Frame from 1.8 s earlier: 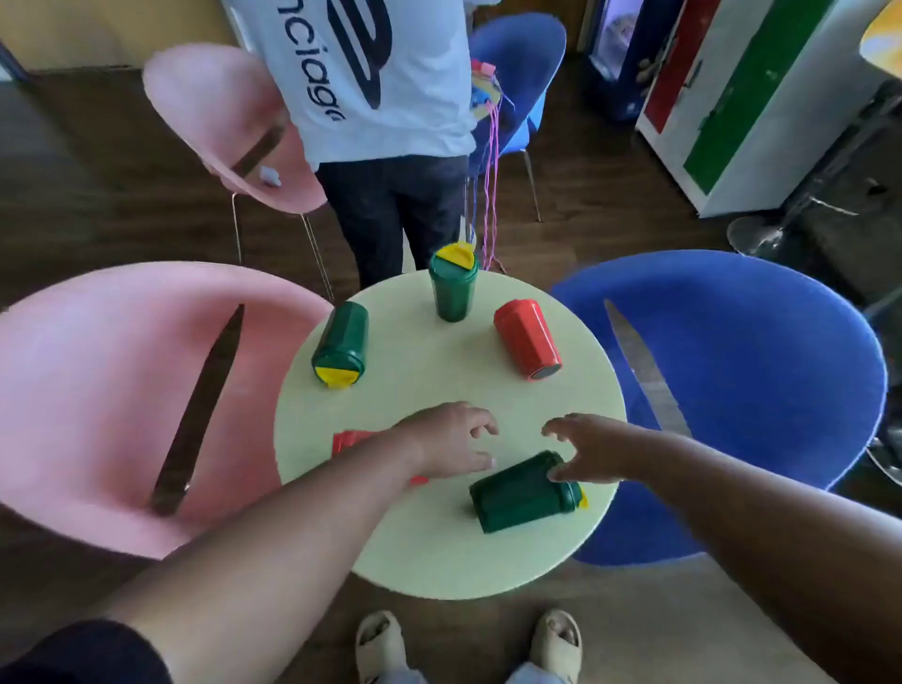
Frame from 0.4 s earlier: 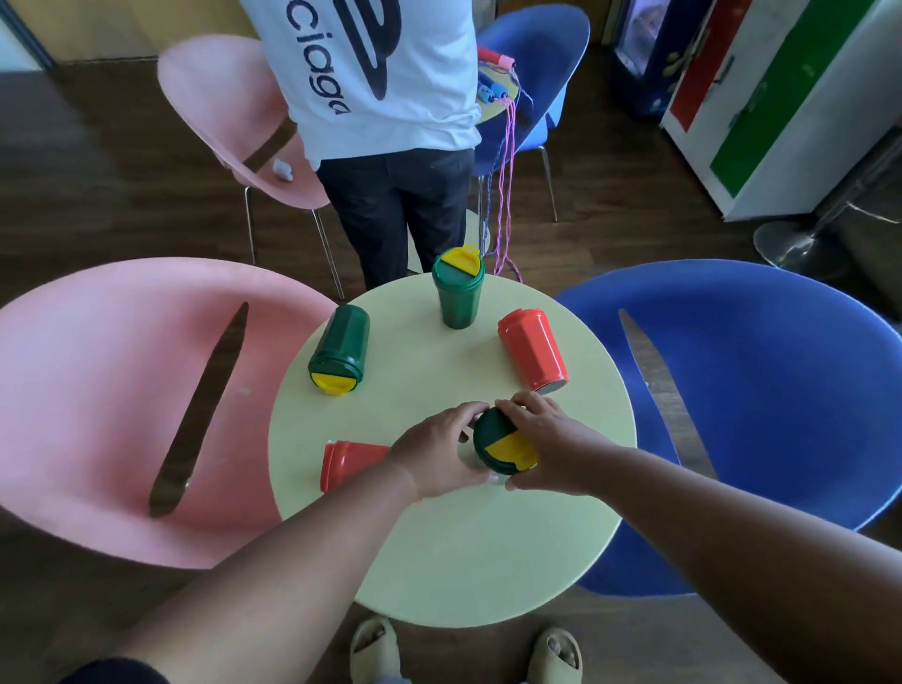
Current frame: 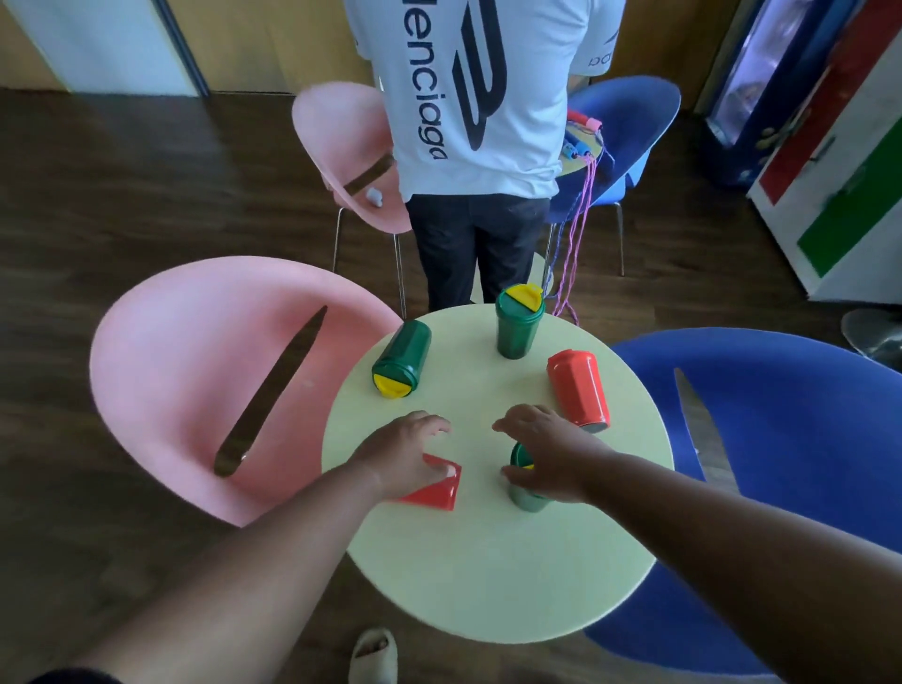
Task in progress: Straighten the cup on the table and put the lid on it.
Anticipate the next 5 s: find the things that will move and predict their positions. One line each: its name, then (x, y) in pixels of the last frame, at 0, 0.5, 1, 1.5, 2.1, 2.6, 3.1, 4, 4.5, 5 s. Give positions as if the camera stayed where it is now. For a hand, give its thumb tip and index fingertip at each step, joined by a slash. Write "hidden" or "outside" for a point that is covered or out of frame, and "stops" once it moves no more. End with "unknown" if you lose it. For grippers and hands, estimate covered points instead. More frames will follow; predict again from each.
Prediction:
red cup with white lid flap: (427, 484) (427, 484) (408, 470) (442, 438) (475, 452) stops
green cup with yellow lid flap: (402, 360) (402, 360) (402, 360) (402, 360) (402, 360) (404, 346) (406, 355) (432, 375) (437, 361) (437, 361)
left hand: (453, 466)/(451, 427) (371, 469)/(380, 426) (379, 493)/(398, 446) (430, 466)/(450, 403) (465, 475)/(489, 412) (411, 363)/(402, 348) (398, 376)/(394, 345) (434, 350)/(429, 359) (501, 342)/(497, 341) (585, 365)/(563, 347)
right hand: (499, 464)/(490, 418) (420, 461)/(419, 437) (422, 479)/(424, 454) (459, 429)/(451, 410) (490, 432)/(490, 428) (462, 377)/(456, 375) (400, 368)/(417, 351) (449, 368)/(461, 391) (541, 351)/(530, 358) (597, 382)/(601, 387)

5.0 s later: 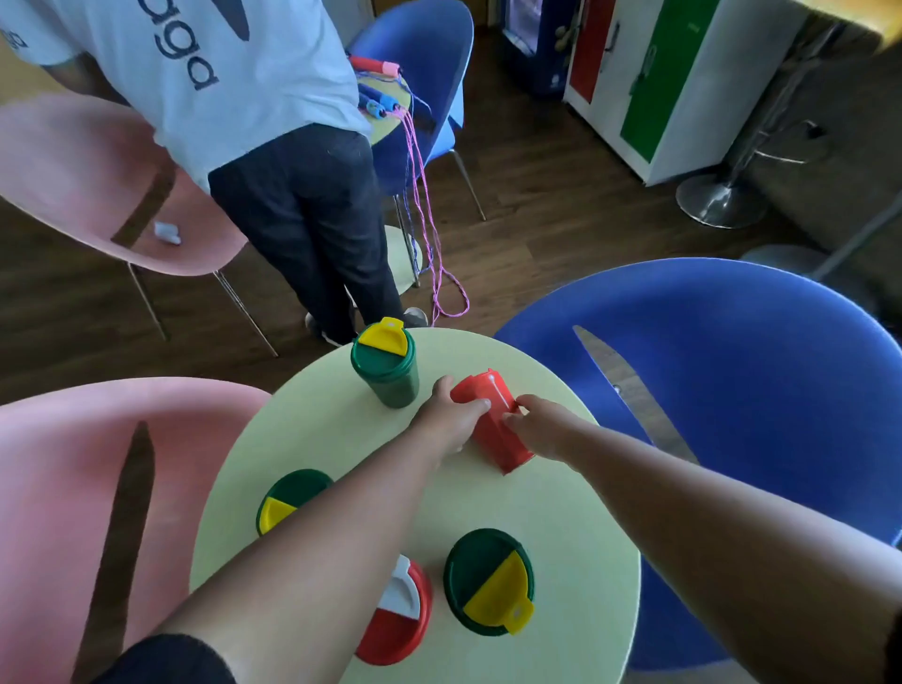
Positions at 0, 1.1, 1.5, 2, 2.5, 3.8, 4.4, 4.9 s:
green cup with yellow lid flap: (292, 503) (292, 503) (292, 503) (292, 503) (292, 503) (294, 525) (334, 532) (344, 533)
red cup with white lid flap: (496, 420) (478, 460) (477, 472) stops
green cup with yellow lid flap: (386, 364) (386, 364) (386, 364) (386, 362) (380, 392) (391, 449) stops
left hand: (488, 400)/(456, 377) (467, 500)/(454, 471) (418, 441)/(401, 428) (378, 372)/(350, 330) (380, 410)/(357, 356) (334, 539)/(298, 467) (352, 563)/(355, 468) (363, 510)/(344, 438)
right hand: (508, 412)/(514, 408) (495, 450)/(505, 441) (484, 412)/(488, 401) (409, 363)/(420, 350) (405, 379)/(412, 381) (406, 440)/(410, 408) (414, 447)/(414, 411) (425, 444)/(423, 406)

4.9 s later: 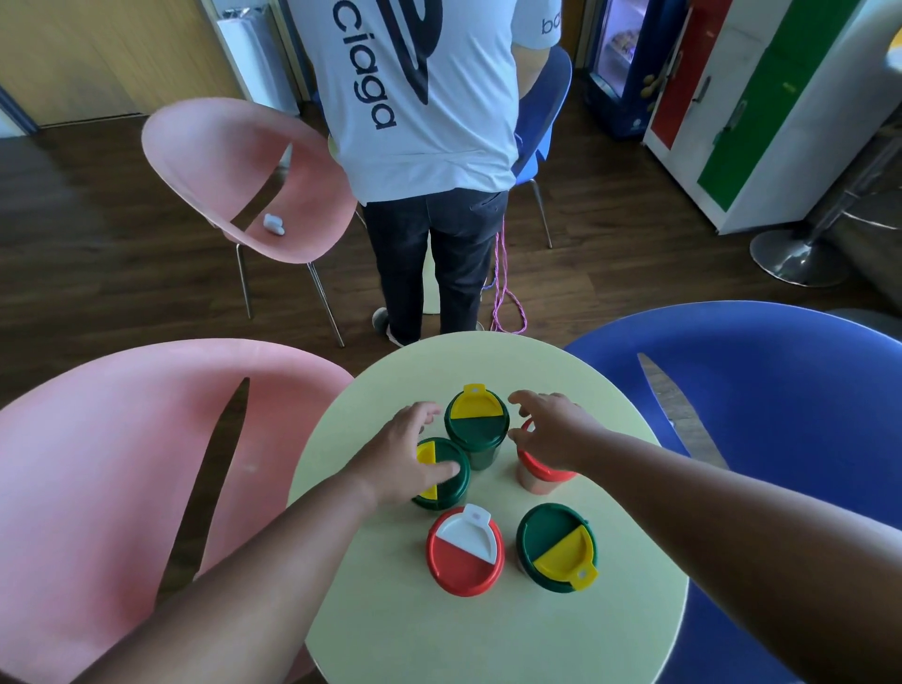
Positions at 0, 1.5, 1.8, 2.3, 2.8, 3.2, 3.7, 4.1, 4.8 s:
green cup with yellow lid flap: (555, 547) (555, 547) (555, 547) (555, 547) (553, 546) (541, 538) (540, 524) stops
red cup with white lid flap: (544, 464) (542, 446) (531, 447) (534, 446) (541, 450) stops
left hand: (454, 468)/(442, 407) (482, 437)/(461, 375) (494, 450)/(480, 375) (478, 474)/(467, 431) (509, 591)/(472, 513) (506, 587)/(472, 507) (515, 583)/(486, 514) (507, 578)/(480, 500) (467, 521)/(449, 515)
right hand: (509, 425)/(507, 394) (524, 477)/(537, 401) (518, 485)/(525, 403) (522, 477)/(533, 390) (554, 602)/(545, 503) (552, 590)/(535, 485) (540, 570)/(538, 471) (543, 572)/(531, 473) (544, 571)/(529, 470)

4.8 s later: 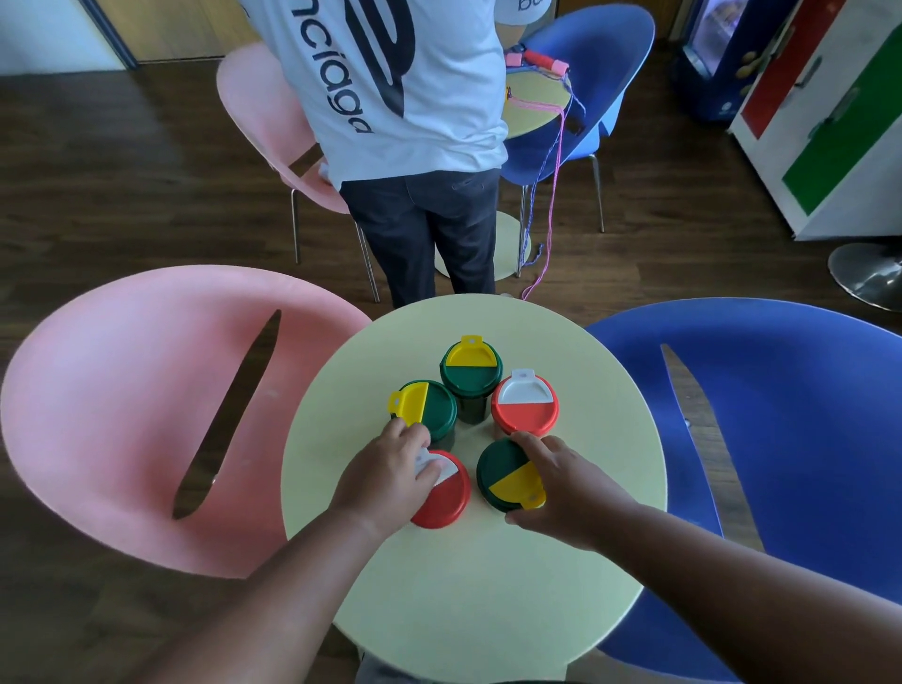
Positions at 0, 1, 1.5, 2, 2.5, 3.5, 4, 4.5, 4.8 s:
left hand: (440, 457)/(425, 449) (440, 461)/(417, 469) (438, 464)/(416, 473) (419, 421)/(395, 411) (407, 398)/(414, 383) (413, 384)/(416, 370) (478, 402)/(474, 333) (477, 404)/(473, 336) (467, 397)/(449, 331)
right hand: (502, 514)/(509, 423) (505, 511)/(516, 424) (508, 512)/(521, 425) (518, 447)/(536, 412) (521, 398)/(512, 363) (531, 390)/(542, 368) (526, 398)/(535, 369) stops

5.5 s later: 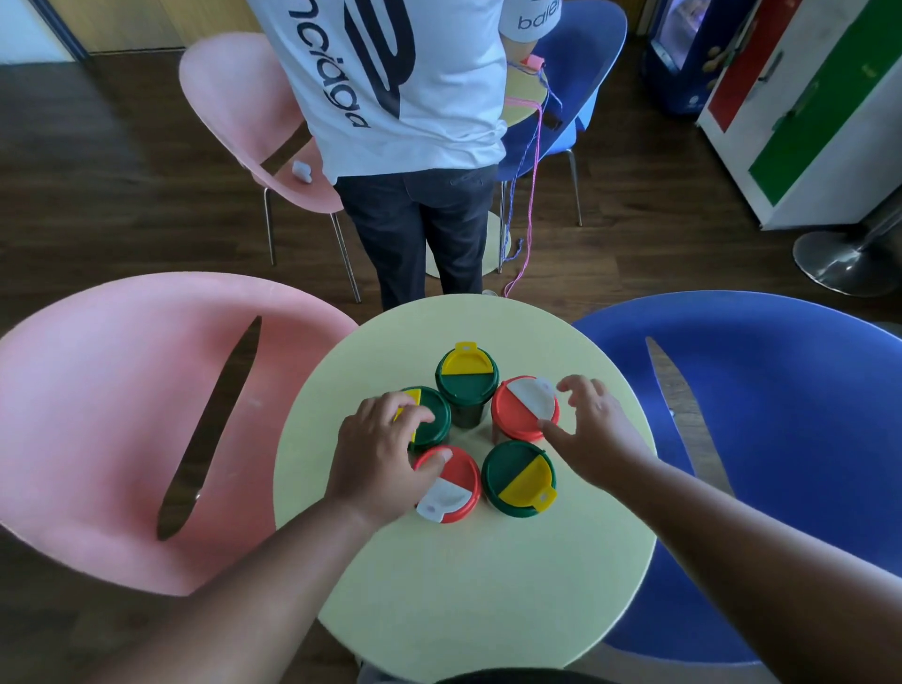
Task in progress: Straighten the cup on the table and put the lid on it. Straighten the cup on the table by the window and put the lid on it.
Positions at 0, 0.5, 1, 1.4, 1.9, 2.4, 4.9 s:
left hand: (443, 451)/(425, 423) (467, 525)/(438, 458) (464, 526)/(438, 460) (464, 493)/(447, 455) (680, 509)/(669, 469) outside unknown
right hand: (538, 419)/(557, 384) (524, 475)/(548, 478) (528, 472)/(548, 483) (550, 443)/(574, 438) (775, 589)/(790, 602) outside unknown

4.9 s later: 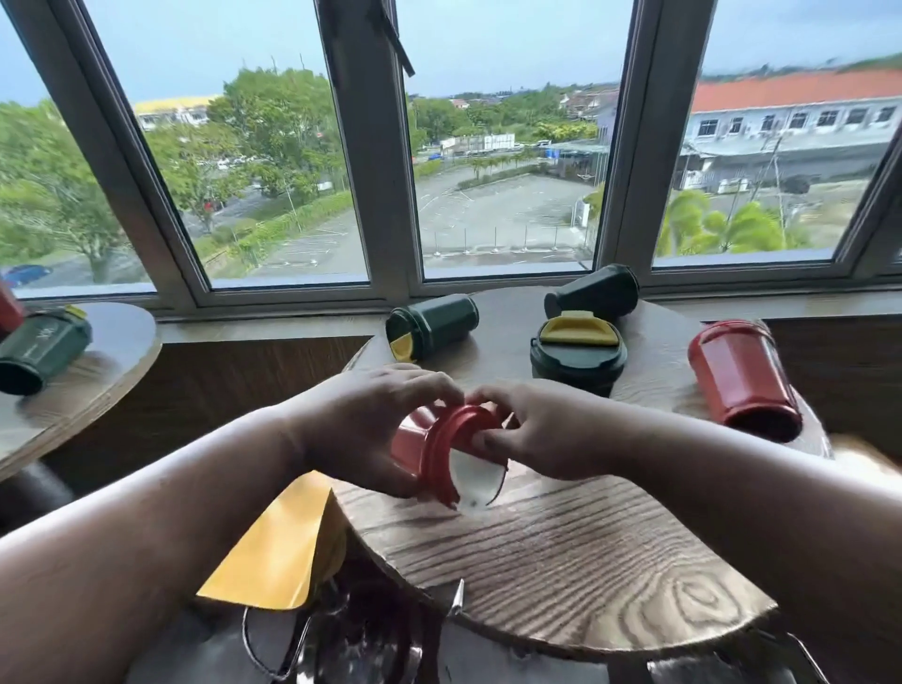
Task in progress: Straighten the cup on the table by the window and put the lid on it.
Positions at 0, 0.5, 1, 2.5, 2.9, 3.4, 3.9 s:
red cup with white lid flap: (445, 451) (458, 388) (466, 385) (505, 384) stops
red cup with white lid flap: (744, 378) (744, 378) (744, 378) (744, 378) (744, 378) (742, 380) (744, 354)
right hand: (467, 440)/(458, 412) (456, 346)/(461, 340) (478, 336)/(483, 329) (646, 321)/(621, 312) (753, 320)/(744, 306) (755, 335)/(748, 349) (751, 341)/(743, 300)

